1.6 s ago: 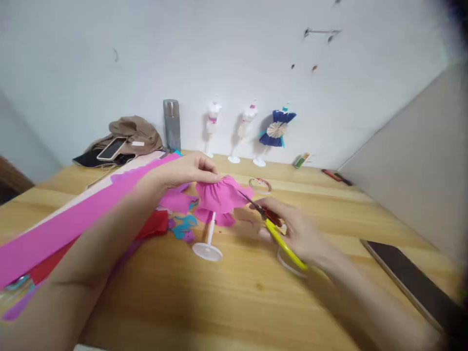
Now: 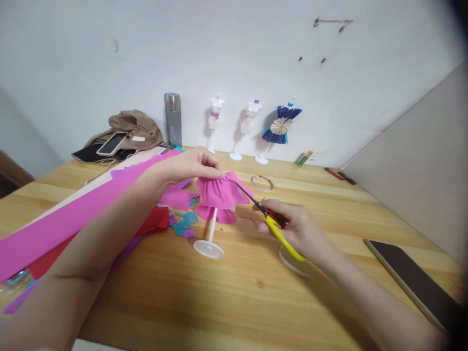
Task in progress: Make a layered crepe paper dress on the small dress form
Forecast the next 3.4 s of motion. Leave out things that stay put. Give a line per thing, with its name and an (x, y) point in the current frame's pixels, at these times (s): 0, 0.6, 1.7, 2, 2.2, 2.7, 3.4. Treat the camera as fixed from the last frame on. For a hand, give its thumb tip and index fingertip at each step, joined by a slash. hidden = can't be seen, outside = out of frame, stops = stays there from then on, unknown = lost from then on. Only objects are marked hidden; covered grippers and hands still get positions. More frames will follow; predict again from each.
scissors with red and yellow handles: (268, 216) (269, 218) (271, 217) (272, 217) (271, 217) (271, 218) (286, 251)
gathered pink crepe paper skirt piece: (222, 191) (225, 196) (229, 202) (229, 202) (228, 201) (230, 204) (217, 174)
left hand: (225, 179)/(216, 183) (230, 186)/(222, 189) (234, 190)/(226, 195) (233, 190)/(226, 195) (233, 189)/(224, 195) (233, 194)/(230, 198) (218, 163)/(209, 167)
right hand: (251, 221)/(256, 219) (251, 224)/(255, 217) (250, 223)/(256, 215) (251, 221)/(260, 220) (251, 221)/(262, 222) (249, 225)/(260, 221) (272, 269)/(265, 257)

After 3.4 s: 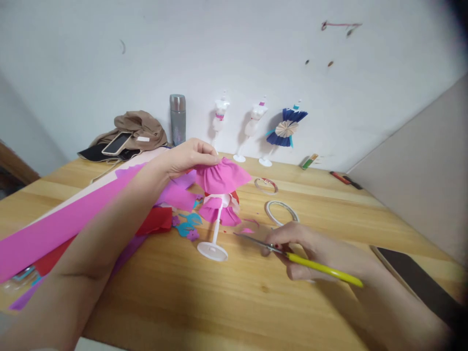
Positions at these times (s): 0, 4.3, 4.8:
scissors with red and yellow handles: (292, 256) (285, 225) (284, 223)
right hand: (278, 274)/(270, 262) (262, 228)/(272, 229) (261, 227)/(273, 229)

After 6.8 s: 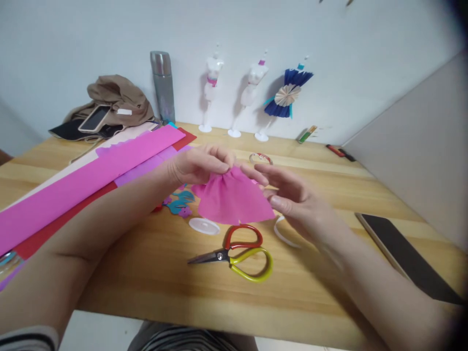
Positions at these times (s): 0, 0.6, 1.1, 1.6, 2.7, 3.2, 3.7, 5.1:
gathered pink crepe paper skirt piece: (234, 197) (246, 183) (240, 140) (242, 164) (248, 172) (231, 161) (239, 172) (245, 178)
left hand: (233, 172)/(225, 175) (244, 165)/(233, 168) (232, 130)/(226, 142) (242, 151)/(234, 160) (245, 153)/(233, 164) (239, 144)/(231, 154) (250, 155)/(239, 164) (201, 160)/(200, 165)
right hand: (260, 199)/(254, 175) (258, 196)/(269, 204) (248, 243)/(242, 253) (275, 165)/(274, 153) unknown

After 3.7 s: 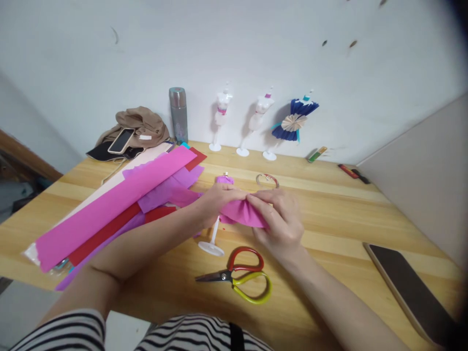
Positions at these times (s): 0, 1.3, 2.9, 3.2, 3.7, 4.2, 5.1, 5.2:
gathered pink crepe paper skirt piece: (243, 211) (249, 211) (262, 202) (239, 215) (241, 214) (224, 230) (222, 212) (223, 212)
left hand: (253, 196)/(243, 204) (212, 192)/(211, 196) (226, 222)/(228, 223) (239, 227)/(240, 235) (229, 221)/(225, 227) (232, 221)/(224, 227) (235, 207)/(222, 211) (234, 206)/(224, 211)
right hand: (254, 209)/(243, 198) (244, 204)/(250, 207) (261, 194)/(265, 199) (241, 216)/(246, 217) (238, 210)/(248, 216) (232, 243)/(230, 234) (237, 208)/(239, 221) (236, 209)/(239, 219)

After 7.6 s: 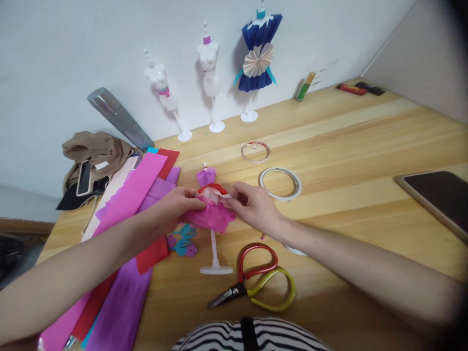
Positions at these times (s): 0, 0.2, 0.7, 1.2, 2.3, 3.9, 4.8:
gathered pink crepe paper skirt piece: (211, 214) (211, 214) (211, 212) (213, 208) (214, 208) (218, 242) (232, 254)
left hand: (211, 209)/(208, 207) (210, 208)/(208, 207) (211, 203)/(212, 201) (212, 205)/(219, 201) (207, 205)/(215, 199) (201, 237)/(205, 231) (230, 242)/(224, 249)
right hand: (224, 197)/(235, 205) (225, 198)/(235, 206) (224, 198)/(234, 206) (223, 197)/(234, 207) (233, 187)/(233, 205) (226, 219)/(232, 224) (227, 238)/(231, 236)

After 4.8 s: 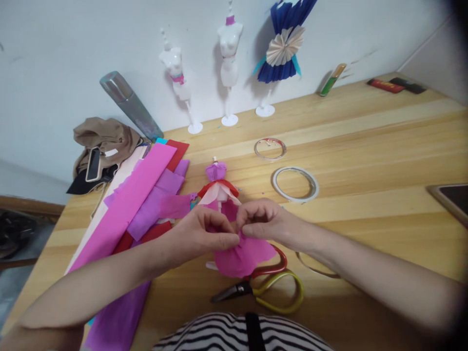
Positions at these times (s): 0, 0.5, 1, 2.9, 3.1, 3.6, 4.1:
gathered pink crepe paper skirt piece: (244, 253) (237, 233) (233, 218) (236, 213) (234, 217) (222, 207) (230, 202)
left hand: (242, 239)/(236, 247) (228, 217)/(222, 232) (221, 205)/(220, 212) (213, 203)/(221, 218) (226, 219)/(220, 225) (213, 202)/(209, 214) (219, 197)/(213, 211)
right hand: (239, 235)/(242, 234) (249, 217)/(234, 212) (267, 195)/(245, 208) (241, 225)/(245, 228) (242, 225)/(242, 227) (235, 208)/(243, 217) (225, 233)/(224, 231)

